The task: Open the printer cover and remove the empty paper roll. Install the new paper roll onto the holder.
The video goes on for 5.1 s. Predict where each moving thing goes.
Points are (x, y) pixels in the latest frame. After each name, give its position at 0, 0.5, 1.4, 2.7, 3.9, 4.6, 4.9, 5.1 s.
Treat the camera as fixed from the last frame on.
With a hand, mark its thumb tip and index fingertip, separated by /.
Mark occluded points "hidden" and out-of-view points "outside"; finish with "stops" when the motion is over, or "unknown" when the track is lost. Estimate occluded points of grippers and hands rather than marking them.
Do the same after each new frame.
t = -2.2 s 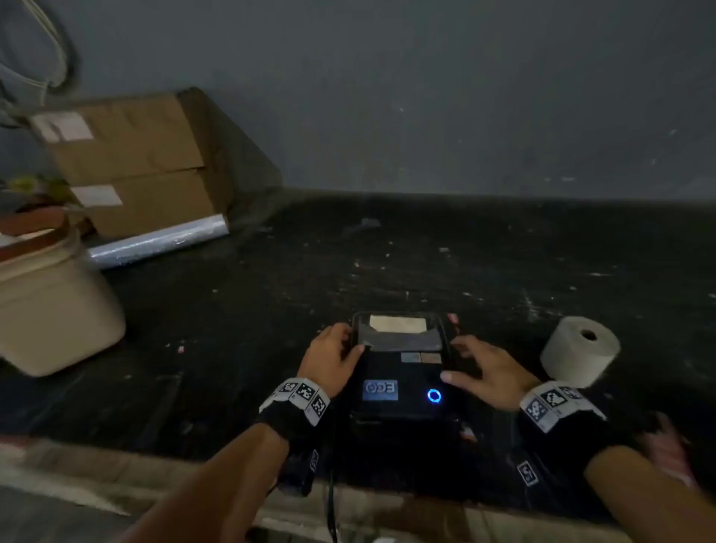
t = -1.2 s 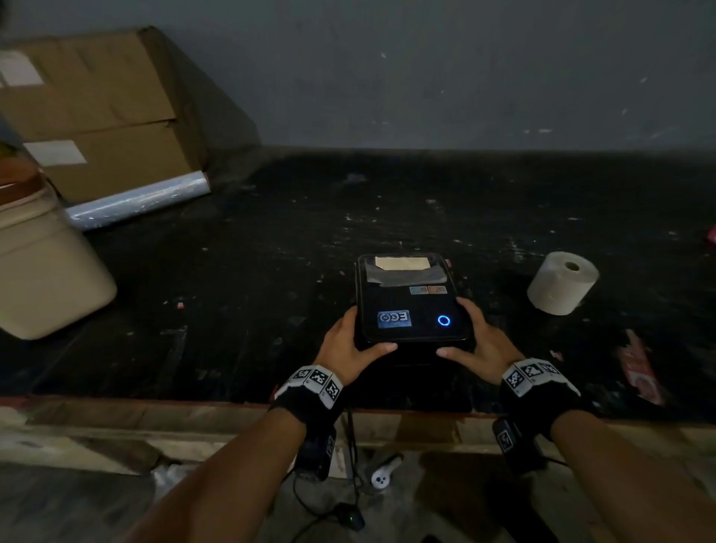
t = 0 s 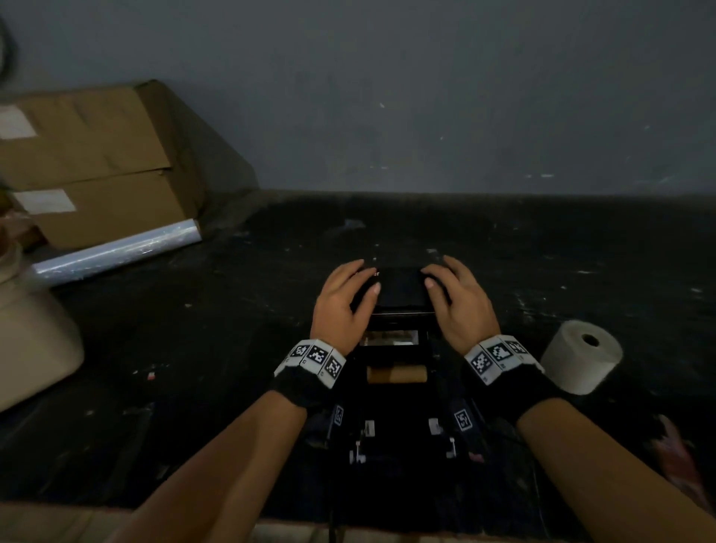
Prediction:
black label printer with hinged cover: (398, 305) (393, 285) (392, 296) stops
empty brown cardboard core: (397, 374) (397, 374) (395, 372) (606, 352) (582, 344) (552, 416) (553, 436) (553, 435)
black roll holder spindle: hidden hidden (423, 371) (661, 362) (606, 338) (637, 405) (615, 427) hidden
black holder end disc: hidden hidden (363, 374) (499, 334) hidden hidden hidden hidden
left hand: (375, 287)/(374, 271) (364, 251)/(364, 243) (364, 379)/(361, 358) (509, 333)/(514, 338) (557, 323)/(557, 338) (550, 435)/(514, 420) (549, 455)/(514, 436) (550, 453)/(515, 438)
right hand: (429, 282)/(423, 270) (425, 251)/(414, 245) (415, 392)/(425, 353) (675, 350)/(651, 354) (617, 324)/(602, 330) (669, 392)/(662, 406) (627, 415)/(627, 434) (623, 416)/(632, 440)

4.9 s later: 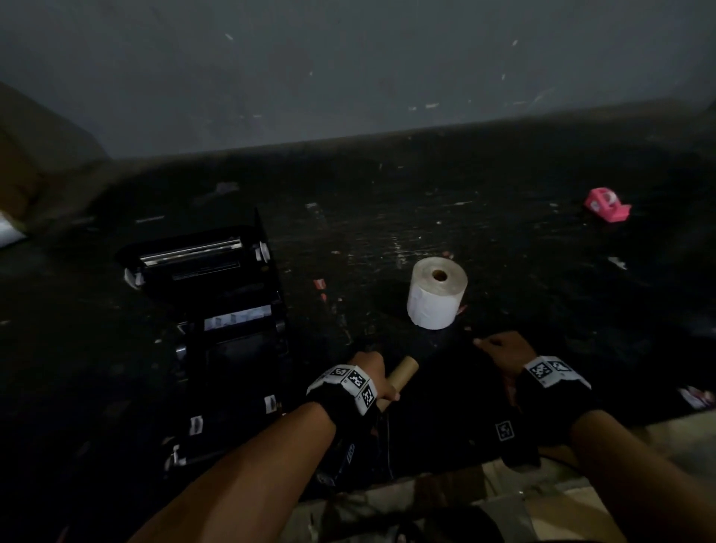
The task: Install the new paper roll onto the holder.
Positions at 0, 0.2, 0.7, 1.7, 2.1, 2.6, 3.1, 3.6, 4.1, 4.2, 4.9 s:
white paper roll: (436, 293) (436, 293) (434, 292) (419, 247) (399, 249) (393, 257) (389, 259) (386, 272) (399, 302) (400, 305) (403, 310)
small white paper seal: hidden hidden hidden hidden hidden hidden (395, 240) (436, 239) (476, 320) (473, 329) (477, 333)
left hand: (401, 397)/(375, 385) (402, 395)/(376, 386) (421, 307)/(413, 287) (409, 225)/(387, 209) (389, 225)/(375, 211) (386, 232)/(375, 219) (377, 234)/(369, 223) (379, 248)/(367, 238) (395, 278)/(383, 268) (392, 280)/(383, 270) (397, 288)/(388, 275)
right hand: (473, 341)/(475, 358) (470, 342)/(480, 362) (429, 294)/(447, 262) (441, 223)/(429, 227) (411, 226)/(405, 204) (397, 231)/(393, 230) (407, 233)/(400, 238) (445, 238)/(442, 238) (478, 321)/(482, 317) (478, 327)/(480, 323) (459, 343)/(464, 342)

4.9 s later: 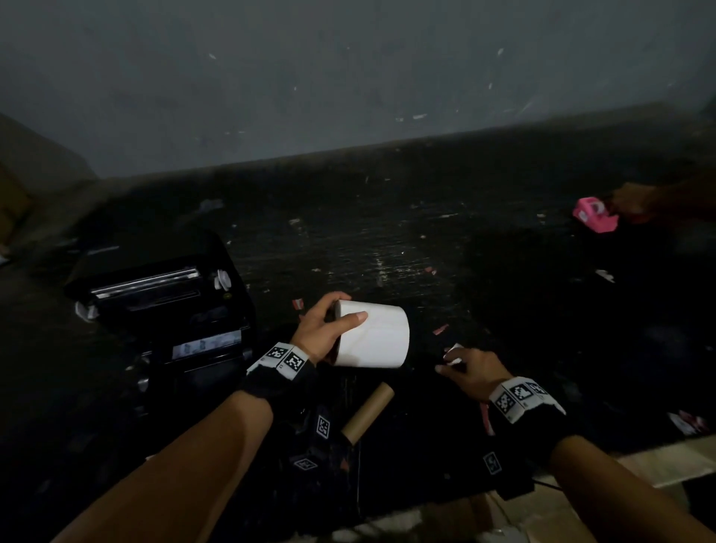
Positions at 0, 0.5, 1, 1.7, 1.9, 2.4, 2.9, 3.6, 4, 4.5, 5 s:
white paper roll: (371, 335) (358, 322) (315, 277) (97, 315) (60, 328) (88, 335) (174, 335) (381, 350) (415, 332) (417, 337) (412, 331)
black roll holder spindle: (441, 368) (444, 363) (421, 259) (251, 273) (214, 285) (166, 316) (222, 331) (429, 335) (455, 313) (453, 311) (396, 298)
left hand: (363, 313)/(355, 299) (347, 302)/(339, 287) (294, 256)/(288, 241) (38, 294)/(63, 266) outside/(20, 281) (34, 316)/(65, 286) (122, 315)/(144, 292) (349, 320)/(356, 302) (346, 378)/(330, 349) (332, 401)/(317, 382) (337, 346)/(336, 336)
right hand: (434, 367)/(441, 365) (447, 348)/(454, 344) (461, 241)/(469, 234) (291, 251)/(302, 228) (250, 267)/(271, 238) (179, 312)/(183, 282) (221, 315)/(234, 280) (396, 333)/(422, 294) (429, 316)/(434, 292) (431, 319)/(432, 297) (428, 312)/(431, 293)

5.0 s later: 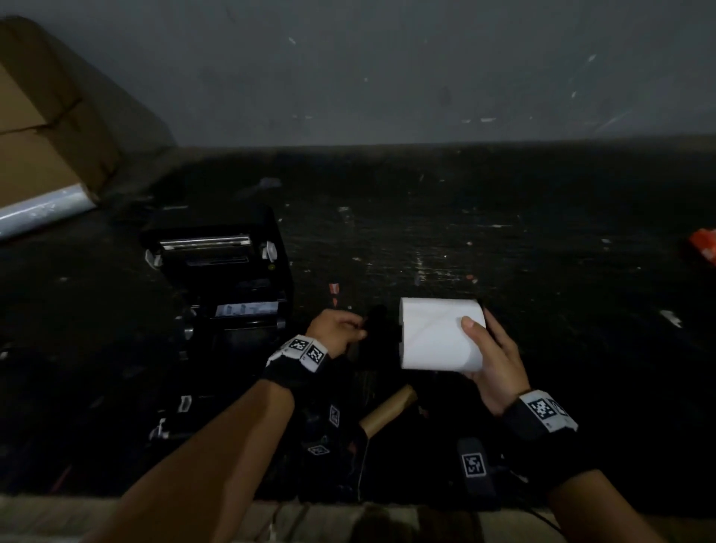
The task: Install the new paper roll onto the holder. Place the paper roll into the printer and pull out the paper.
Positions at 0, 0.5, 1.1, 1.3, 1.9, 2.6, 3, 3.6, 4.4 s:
white paper roll: (441, 334) (421, 280) (383, 265) (364, 263) (325, 262) (246, 278) (172, 317) (193, 312) (227, 329)
black roll holder spindle: (430, 298) (373, 273) (435, 242) (415, 239) (377, 237) (289, 259) (210, 310) (229, 308) (262, 325)
black holder end disc: (370, 330) (364, 269) (325, 258) (307, 254) (272, 257) (195, 267) (125, 318) hidden hidden
left hand: (364, 334)/(365, 324) (358, 273)/(370, 259) (320, 254)/(332, 247) (300, 253)/(313, 255) (268, 257)/(279, 253) (211, 270)/(235, 245) (150, 324)/(174, 289) (161, 322)/(178, 285) (198, 339)/(199, 299)
right hand: (460, 318)/(467, 300) (446, 264)/(446, 246) (399, 250)/(420, 229) (377, 249)/(404, 223) (335, 250)/(365, 218) (250, 269)/(294, 224) (177, 281)/(206, 263) (239, 298)/(231, 299) (267, 331)/(269, 323)

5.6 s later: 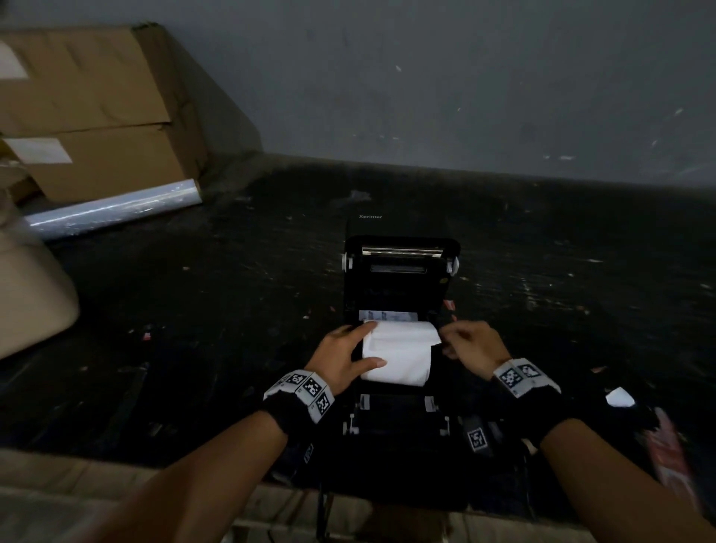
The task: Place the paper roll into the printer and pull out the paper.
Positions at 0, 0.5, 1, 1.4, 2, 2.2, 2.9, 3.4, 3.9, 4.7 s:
left hand: (382, 359)/(374, 319) (376, 342)/(365, 336) (375, 375)/(364, 370) (378, 379)/(368, 378) (374, 385)/(366, 385) stops
right hand: (443, 335)/(435, 338) (422, 347)/(433, 363) (423, 381)/(423, 388) (422, 387)/(440, 406) (422, 387)/(428, 394) (424, 389)/(426, 399) (422, 389)/(429, 399) (420, 389)/(428, 399) (421, 389)/(427, 399) (394, 409)/(394, 403)

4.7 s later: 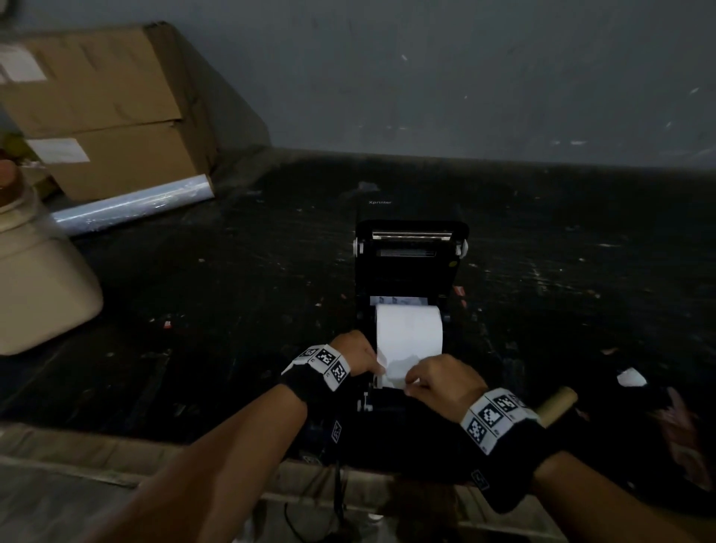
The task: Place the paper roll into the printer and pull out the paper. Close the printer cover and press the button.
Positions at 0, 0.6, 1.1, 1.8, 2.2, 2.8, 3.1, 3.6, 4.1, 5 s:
left hand: (385, 371)/(373, 367) (387, 396)/(386, 379) (378, 362)/(373, 360) (383, 365)/(376, 365) (397, 390)/(393, 375) (398, 410)/(393, 398) (396, 415)/(394, 415) (393, 460)/(391, 453) (392, 471)/(386, 458) (375, 201)/(360, 209)
right hand: (405, 388)/(405, 383) (407, 394)/(405, 396) (434, 364)/(436, 364) (434, 365)/(442, 378) (427, 395)/(427, 381) (426, 406)/(422, 406) (435, 430)/(433, 416) (444, 468)/(439, 463) (446, 476)/(442, 464) (452, 217)/(458, 204)

